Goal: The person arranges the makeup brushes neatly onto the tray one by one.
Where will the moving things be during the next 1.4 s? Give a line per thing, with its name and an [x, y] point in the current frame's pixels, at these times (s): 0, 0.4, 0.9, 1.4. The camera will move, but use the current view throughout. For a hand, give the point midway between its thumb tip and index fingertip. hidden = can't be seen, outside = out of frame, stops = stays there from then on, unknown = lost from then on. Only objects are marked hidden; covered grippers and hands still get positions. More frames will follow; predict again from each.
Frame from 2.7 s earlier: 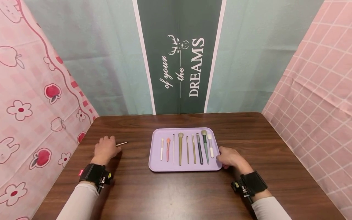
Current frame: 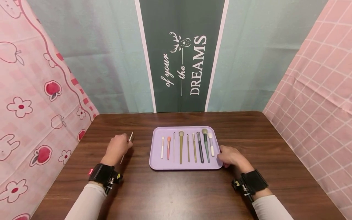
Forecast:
thin white makeup brush: [127, 147] [136, 146] [146, 145] hidden
left hand: [130, 145] [139, 144] [149, 144] unknown

